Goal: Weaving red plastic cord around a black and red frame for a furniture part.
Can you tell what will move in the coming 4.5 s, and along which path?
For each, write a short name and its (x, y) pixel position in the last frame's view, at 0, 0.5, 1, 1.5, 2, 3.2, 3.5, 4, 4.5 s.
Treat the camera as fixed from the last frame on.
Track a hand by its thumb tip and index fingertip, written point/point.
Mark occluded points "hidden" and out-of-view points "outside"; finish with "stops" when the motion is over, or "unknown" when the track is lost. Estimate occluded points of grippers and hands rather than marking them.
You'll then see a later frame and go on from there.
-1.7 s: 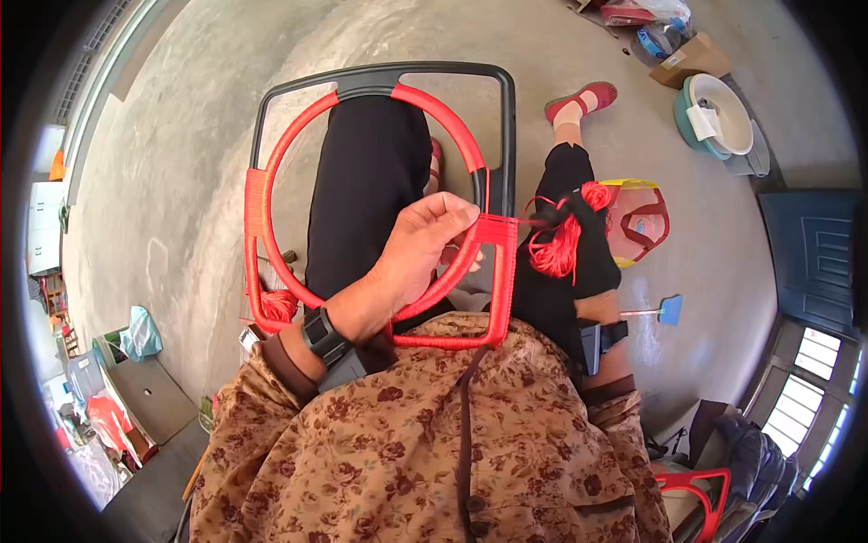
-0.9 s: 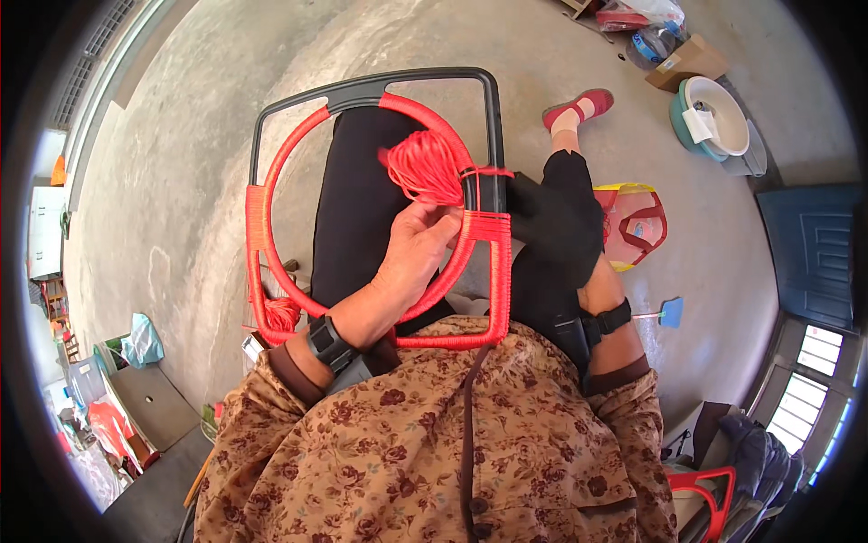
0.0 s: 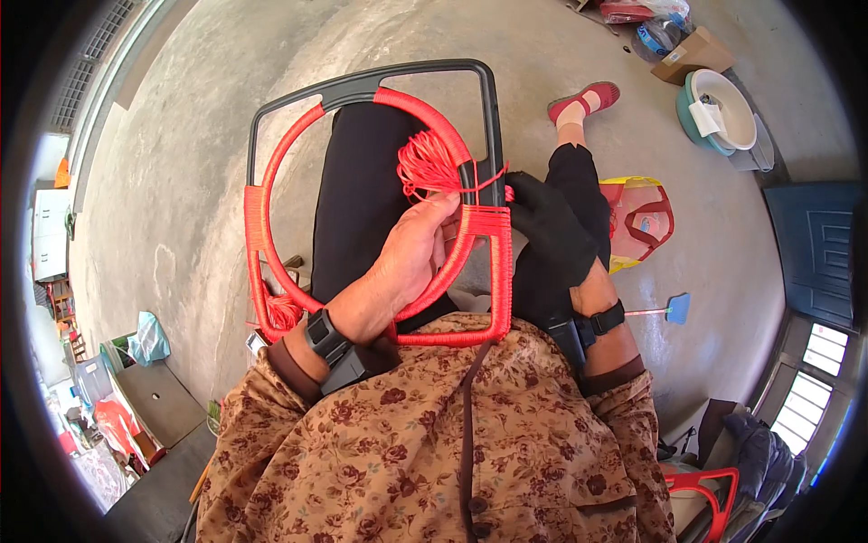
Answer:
red plastic cord bundle: (431, 166) (708, 231) (531, 225) (601, 256) (473, 272) (643, 229) (530, 240) (564, 228) (484, 156)
left hand: (454, 191)/(478, 198) (459, 197)/(465, 185) (466, 200)/(467, 201) (467, 200)/(467, 208) (454, 203)/(465, 208) (458, 193)/(468, 211) (457, 189)/(465, 197) (466, 200)/(474, 212) (452, 187)/(451, 162)
right hand: (500, 207)/(496, 193) (703, 222)/(705, 209) (577, 199)/(571, 188) (583, 237)/(581, 213) (487, 280)/(478, 249) (643, 200)/(636, 187) (524, 221)/(520, 204) (575, 187)/(571, 187) (511, 178)/(491, 157)

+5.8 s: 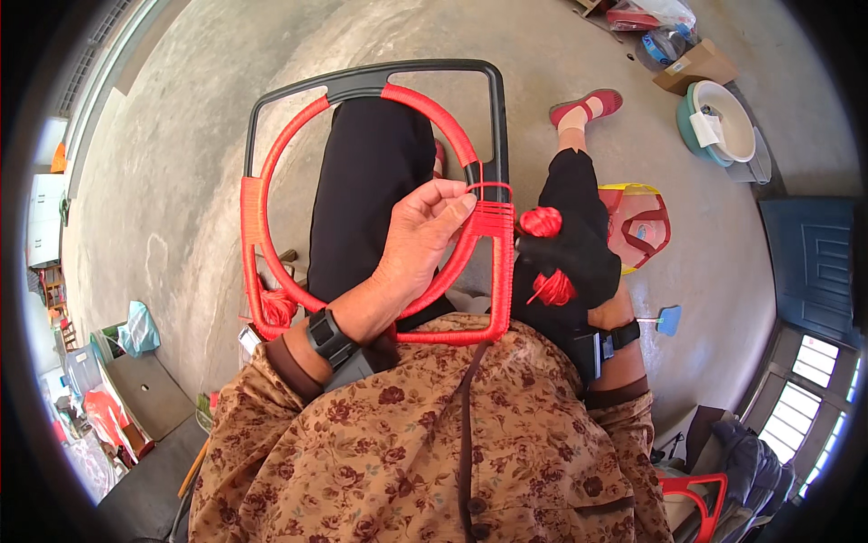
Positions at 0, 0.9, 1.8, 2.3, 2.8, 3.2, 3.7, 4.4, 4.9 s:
red plastic cord bundle: (547, 255) (709, 279) (445, 164) (645, 228) (541, 229) (577, 221) (546, 244) (549, 254) (543, 172)
left hand: (472, 195)/(473, 191) (468, 203)/(469, 216) (461, 211)/(468, 188) (469, 191)/(478, 206) (468, 185)/(478, 194) (470, 189)/(477, 203) (474, 213)/(474, 227) (449, 196)/(451, 206) (440, 183)/(469, 203)
right hand: (536, 229)/(534, 224) (719, 274)/(711, 258) (503, 184)/(519, 128) (644, 214)/(651, 205) (545, 196)/(539, 187) (590, 176)/(581, 179) (515, 216)/(523, 232) (557, 200)/(544, 201) (562, 184)/(568, 150)

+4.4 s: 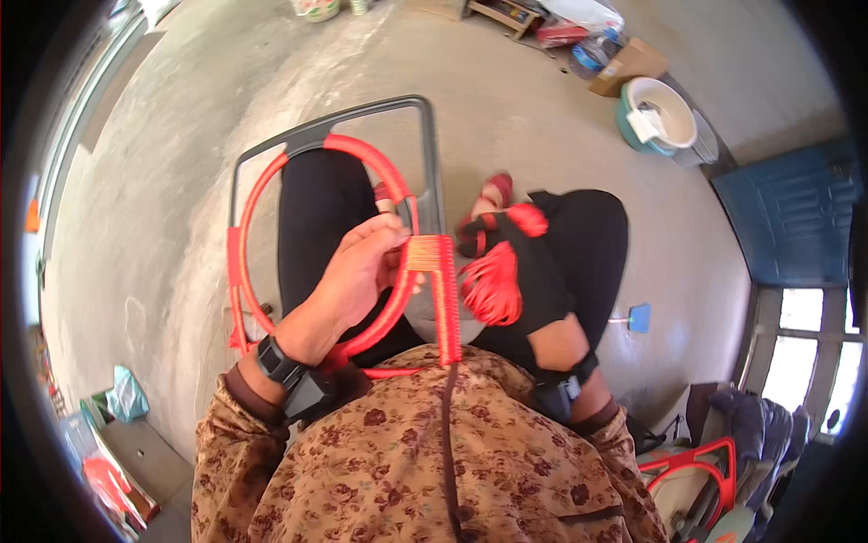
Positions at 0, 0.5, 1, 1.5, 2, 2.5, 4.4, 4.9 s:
black and red furniture frame: (342, 238) (332, 245) (327, 245) (326, 252) (340, 249) (335, 245) (330, 243) (324, 240)
red plastic cord bundle: (499, 269) (480, 196) (387, 193) (531, 215) (522, 257) (538, 258) (614, 239) (629, 240)
left hand: (401, 230)/(404, 239) (392, 220)/(421, 234) (397, 226)/(409, 216) (417, 239)/(422, 252) (431, 243)/(436, 254) (422, 237)/(423, 238) (414, 226)/(421, 236) (390, 217)/(400, 232)
right hand: (499, 219)/(488, 222) (498, 204)/(498, 173) (443, 236)/(433, 220) (558, 207)/(549, 195) (528, 215)/(514, 214) (546, 238)/(533, 222) (625, 210)/(618, 197) (623, 216)/(621, 213)

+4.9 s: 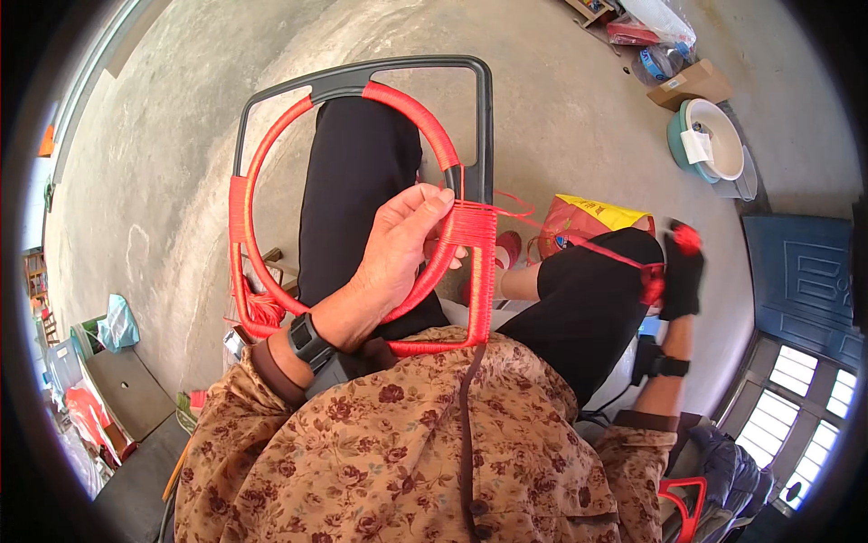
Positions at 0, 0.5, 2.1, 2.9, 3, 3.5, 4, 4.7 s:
black and red furniture frame: (362, 204) (371, 203) (373, 205) (371, 206) (376, 205) (372, 204) (375, 206) (381, 207)
red plastic cord bundle: (667, 265) (569, 260) (444, 156) (689, 258) (662, 258) (574, 254) (674, 285) (617, 257)
left hand: (444, 192)/(451, 210) (456, 197)/(460, 214) (444, 203)/(457, 189) (466, 201)/(471, 191) (470, 205)/(474, 195) (473, 207)/(469, 203) (462, 200)/(468, 217) (468, 218)/(479, 216)
right hand: (668, 240)/(666, 236) (574, 242)/(569, 227) (521, 221)/(520, 202) (654, 239)/(653, 223) (647, 237)/(645, 222) (572, 223)/(564, 201) (701, 290)/(686, 275) (482, 242)/(492, 201)

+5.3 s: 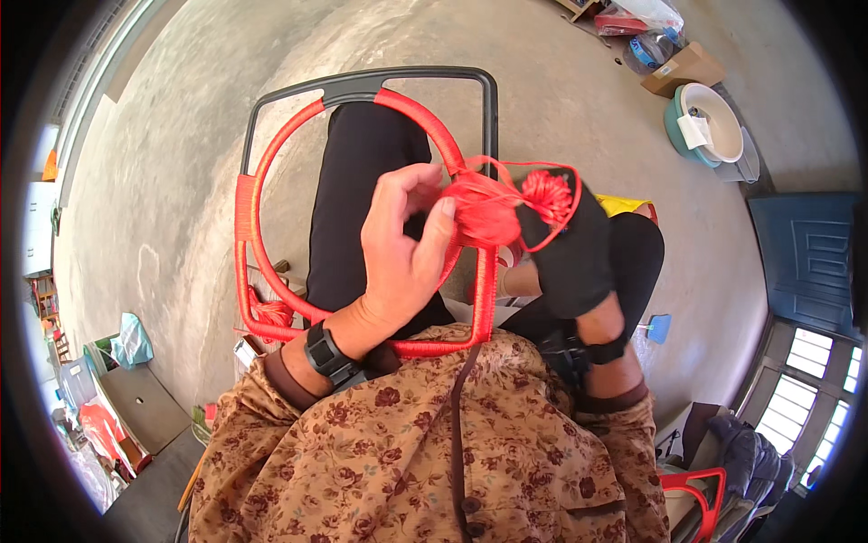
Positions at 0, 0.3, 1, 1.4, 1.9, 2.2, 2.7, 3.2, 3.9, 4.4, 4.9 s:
red plastic cord bundle: (499, 206) (661, 228) (543, 230) (550, 230) (460, 147) (428, 155) (563, 178) (538, 242) (559, 228) (646, 240) (540, 263)
left hand: (444, 202)/(436, 180) (453, 195)/(459, 196) (450, 194)/(458, 200) (463, 199)/(467, 213) (439, 191)/(446, 176) (436, 197)/(444, 185) (448, 195)/(459, 189) (463, 197)/(462, 188) (464, 202)/(462, 200) (450, 191)/(459, 206) (462, 203)/(476, 209)
right hand: (517, 219)/(525, 182) (675, 215)/(668, 208) (562, 178)/(552, 187) (571, 184)/(560, 194) (493, 191)/(492, 160) (520, 194)/(507, 184) (548, 245)/(543, 217) (528, 214)/(514, 197) (560, 185)/(547, 186) (675, 210)/(663, 208) (557, 267)/(553, 240)

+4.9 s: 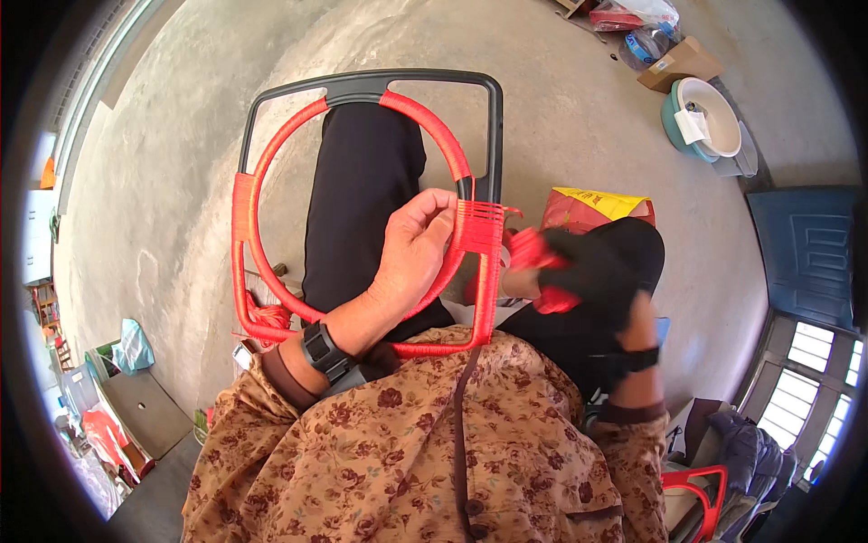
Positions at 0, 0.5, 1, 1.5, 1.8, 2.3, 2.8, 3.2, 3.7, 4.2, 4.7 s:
red plastic cord bundle: (540, 265) (428, 170) (636, 218) (522, 237) (546, 225) (528, 230) (526, 247) (570, 239) (562, 160) (538, 163) (437, 145)
left hand: (460, 204)/(475, 210) (435, 208)/(442, 183) (445, 190)/(454, 191) (448, 187)/(460, 192) (444, 188)/(457, 199) (455, 194)/(456, 211) (463, 212)/(467, 223) (489, 220)/(493, 219) (485, 226)/(489, 227) (497, 232)/(495, 243) (445, 181)/(459, 174)
right hand: (557, 268)/(553, 242) (491, 200)/(504, 150) (643, 212)/(648, 200) (515, 233)/(510, 204) (571, 182)/(558, 189) (504, 195)/(507, 212) (504, 215)/(507, 231) (570, 203)/(565, 197) (568, 178)/(575, 138) (561, 182)/(561, 141) (517, 202)/(520, 174)

